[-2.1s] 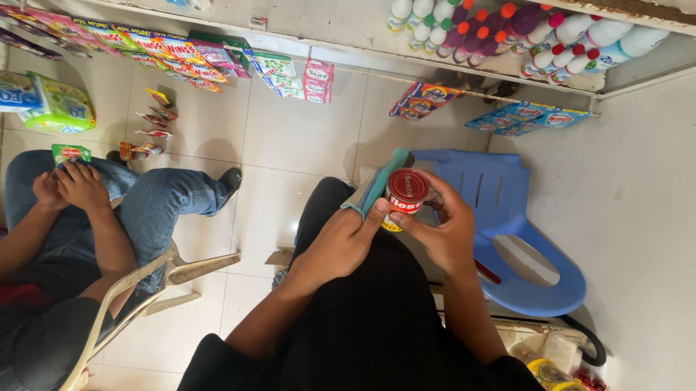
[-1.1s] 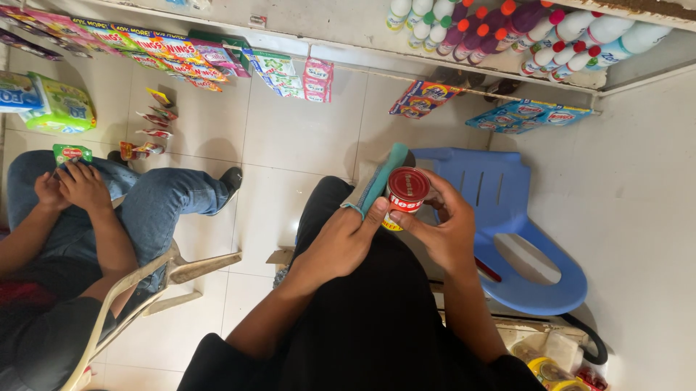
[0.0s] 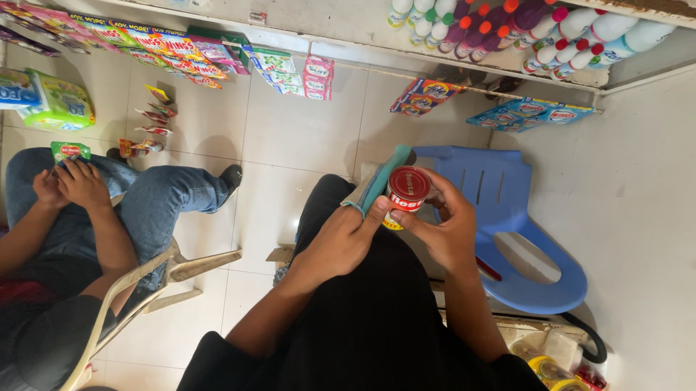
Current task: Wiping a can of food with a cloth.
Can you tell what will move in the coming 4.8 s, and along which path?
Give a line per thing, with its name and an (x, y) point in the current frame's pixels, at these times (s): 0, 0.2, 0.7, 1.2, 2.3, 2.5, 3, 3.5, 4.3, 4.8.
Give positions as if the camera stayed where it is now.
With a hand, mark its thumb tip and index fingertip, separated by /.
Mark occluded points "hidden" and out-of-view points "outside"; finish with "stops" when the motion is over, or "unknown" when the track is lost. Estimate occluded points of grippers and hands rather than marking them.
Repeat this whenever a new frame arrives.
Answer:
red and white Fiesta food can: (405, 195) (405, 195) (420, 183) (398, 213) (416, 196) (402, 207) (407, 203) (400, 207) (388, 217) (415, 203)
teal and grey cloth: (377, 181) (378, 181) (378, 181) (376, 186) (383, 179) (382, 175) (380, 180) (378, 177) (379, 178) (395, 184)
left hand: (387, 197)/(368, 245) (388, 198)/(369, 246) (383, 205)/(379, 236) (384, 209)/(389, 186) (381, 200)/(399, 187) (385, 196)/(403, 186) (382, 198)/(399, 189) (383, 187)/(404, 207) (366, 195)/(388, 184) (382, 209)/(403, 196)
right hand: (387, 217)/(416, 168) (386, 218)/(416, 169) (402, 205)/(433, 156) (367, 215)/(384, 186) (400, 216)/(431, 168) (387, 234)/(413, 176) (393, 227)/(418, 174) (384, 232)/(409, 176) (371, 242)/(391, 186) (392, 214)/(423, 176)

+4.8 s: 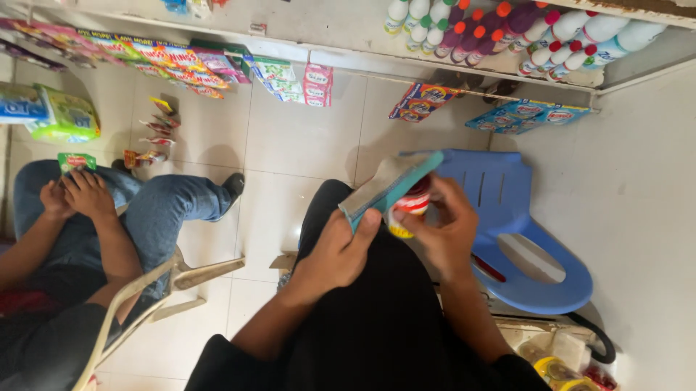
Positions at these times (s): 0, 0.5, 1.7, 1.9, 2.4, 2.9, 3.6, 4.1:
red and white Fiesta food can: (410, 205) (424, 191) (440, 158) (418, 158) (415, 171) (407, 161) (415, 179) (424, 184)
teal and grey cloth: (388, 187) (375, 172) (400, 165) (388, 136) (381, 156) (375, 172) (380, 173) (386, 176)
left hand: (376, 212)/(397, 199) (358, 200)/(381, 210) (405, 186)/(419, 166) (397, 159)/(409, 140) (389, 193)/(397, 155) (393, 227)/(394, 175) (385, 210)/(394, 180) (388, 213)/(400, 187)
right hand: (388, 217)/(418, 179) (403, 209)/(449, 172) (415, 166)/(468, 132) (384, 183)/(441, 126) (409, 187)/(416, 157) (387, 188)/(401, 149) (393, 202)/(421, 164) (404, 199)/(429, 170)

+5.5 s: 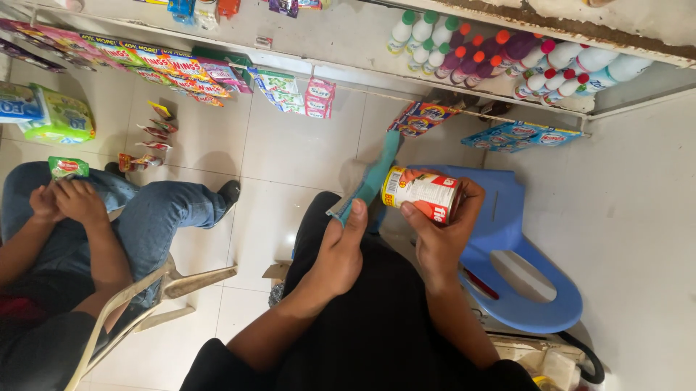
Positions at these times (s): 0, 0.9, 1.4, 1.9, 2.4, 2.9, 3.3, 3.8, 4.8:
red and white Fiesta food can: (421, 193) (422, 190) (421, 195) (408, 212) (410, 214) (411, 208) (412, 208) (409, 211) (410, 199)
teal and grey cloth: (370, 180) (372, 185) (371, 189) (393, 192) (394, 197) (382, 184) (385, 186) (386, 188) (385, 173)
left hand: (365, 203)/(382, 199) (359, 193)/(372, 223) (361, 187)/(370, 215) (392, 224)/(402, 203) (401, 223)/(398, 200) (386, 207)/(386, 184) (386, 210)/(389, 185) (387, 216)/(392, 197) (389, 206)/(398, 186)
right hand: (391, 201)/(451, 184) (401, 204)/(457, 176) (402, 213)/(460, 185) (370, 226)/(406, 190) (382, 220)/(408, 197) (379, 229)/(412, 183) (382, 227)/(414, 179) (379, 231)/(407, 184) (379, 217)/(412, 170)

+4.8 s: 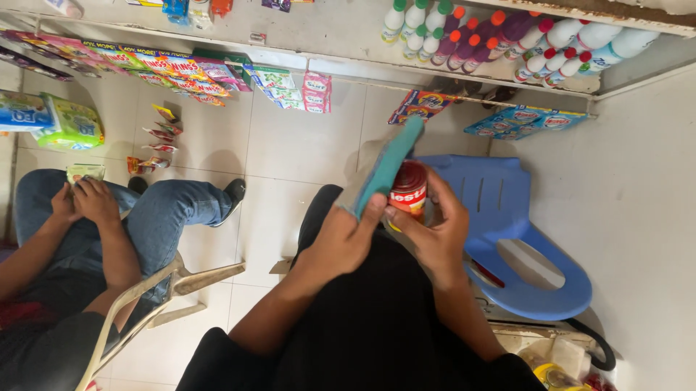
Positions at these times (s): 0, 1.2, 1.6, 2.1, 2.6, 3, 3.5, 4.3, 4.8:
red and white Fiesta food can: (407, 194) (408, 182) (408, 183) (404, 183) (398, 191) (397, 195) (411, 185) (396, 185) (394, 187)
teal and grey cloth: (381, 168) (376, 173) (375, 173) (371, 173) (370, 172) (371, 171) (373, 170) (367, 167) (364, 169)
left hand: (384, 201)/(395, 181) (392, 197)/(389, 163) (392, 189)/(390, 158) (389, 184)/(396, 171) (374, 187)/(391, 184) (379, 188)/(394, 177) (390, 191)/(395, 174) (378, 183)/(390, 195) (376, 180)/(385, 217)
right hand: (376, 213)/(409, 165) (387, 202)/(415, 159) (389, 201)/(416, 160) (384, 202)/(412, 158) (380, 214)/(401, 167) (379, 220)/(398, 172) (394, 206)/(417, 164) (372, 210)/(396, 167) (371, 213)/(395, 167)

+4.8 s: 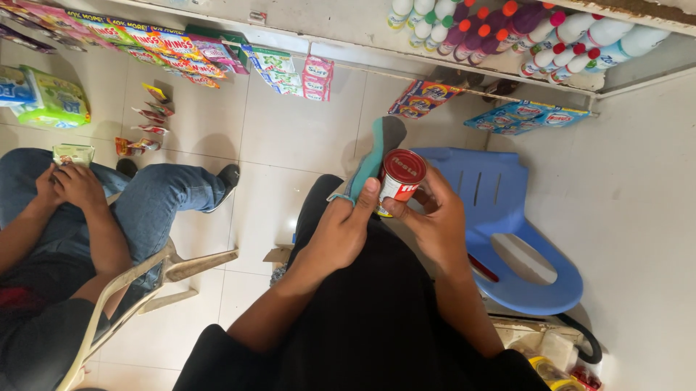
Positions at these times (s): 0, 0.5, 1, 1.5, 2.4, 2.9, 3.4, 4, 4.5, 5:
red and white Fiesta food can: (400, 180) (399, 179) (400, 180) (417, 174) (415, 180) (410, 176) (402, 186) (401, 179) (413, 183) (419, 171)
left hand: (385, 173)/(392, 211) (386, 166)/(382, 217) (380, 175)/(378, 227) (384, 190)/(378, 227) (379, 196)/(388, 193) (380, 193)/(385, 211) (378, 193)/(387, 182) (373, 187)/(387, 196) (396, 179)/(407, 174) (397, 188)/(397, 165)
right hand: (376, 207)/(402, 160) (376, 204)/(402, 158) (376, 205)/(402, 159) (392, 198)/(424, 153) (393, 203)/(423, 162) (385, 203)/(421, 155) (381, 214)/(418, 155) (389, 195)/(418, 153) (381, 215)/(428, 160) (420, 189)/(448, 146)

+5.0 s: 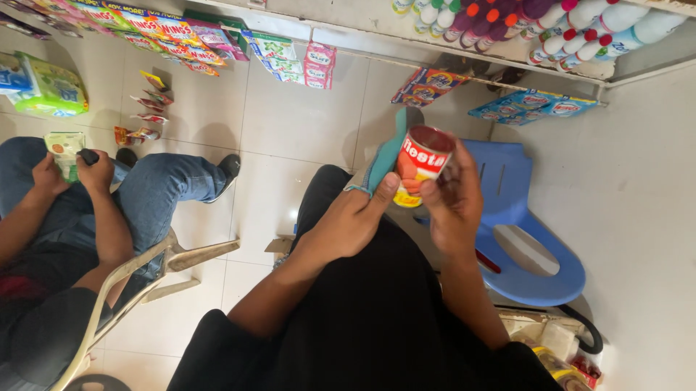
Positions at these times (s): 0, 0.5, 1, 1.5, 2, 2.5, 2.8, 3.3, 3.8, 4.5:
red and white Fiesta food can: (421, 164) (419, 154) (407, 157) (405, 165) (405, 163) (409, 163) (411, 166) (411, 167) (401, 169) (413, 165)
teal and grey cloth: (384, 153) (381, 156) (373, 152) (374, 150) (372, 148) (376, 150) (377, 154) (377, 155) (370, 154) (375, 158)
left hand: (399, 181)/(398, 158) (401, 192)/(396, 211) (385, 187)/(385, 169) (389, 178)/(390, 196) (386, 191)/(388, 165) (391, 187)/(392, 160) (385, 187)/(385, 207) (391, 185)/(390, 163) (380, 184)/(382, 163) (385, 195)/(370, 241)
right hand: (422, 183)/(450, 138) (390, 178)/(428, 133) (395, 179)/(422, 135) (385, 189)/(414, 145) (395, 184)/(412, 143) (401, 181)/(417, 142) (388, 190)/(416, 145) (386, 190)/(413, 146) (376, 195)/(405, 149) (396, 180)/(418, 143)

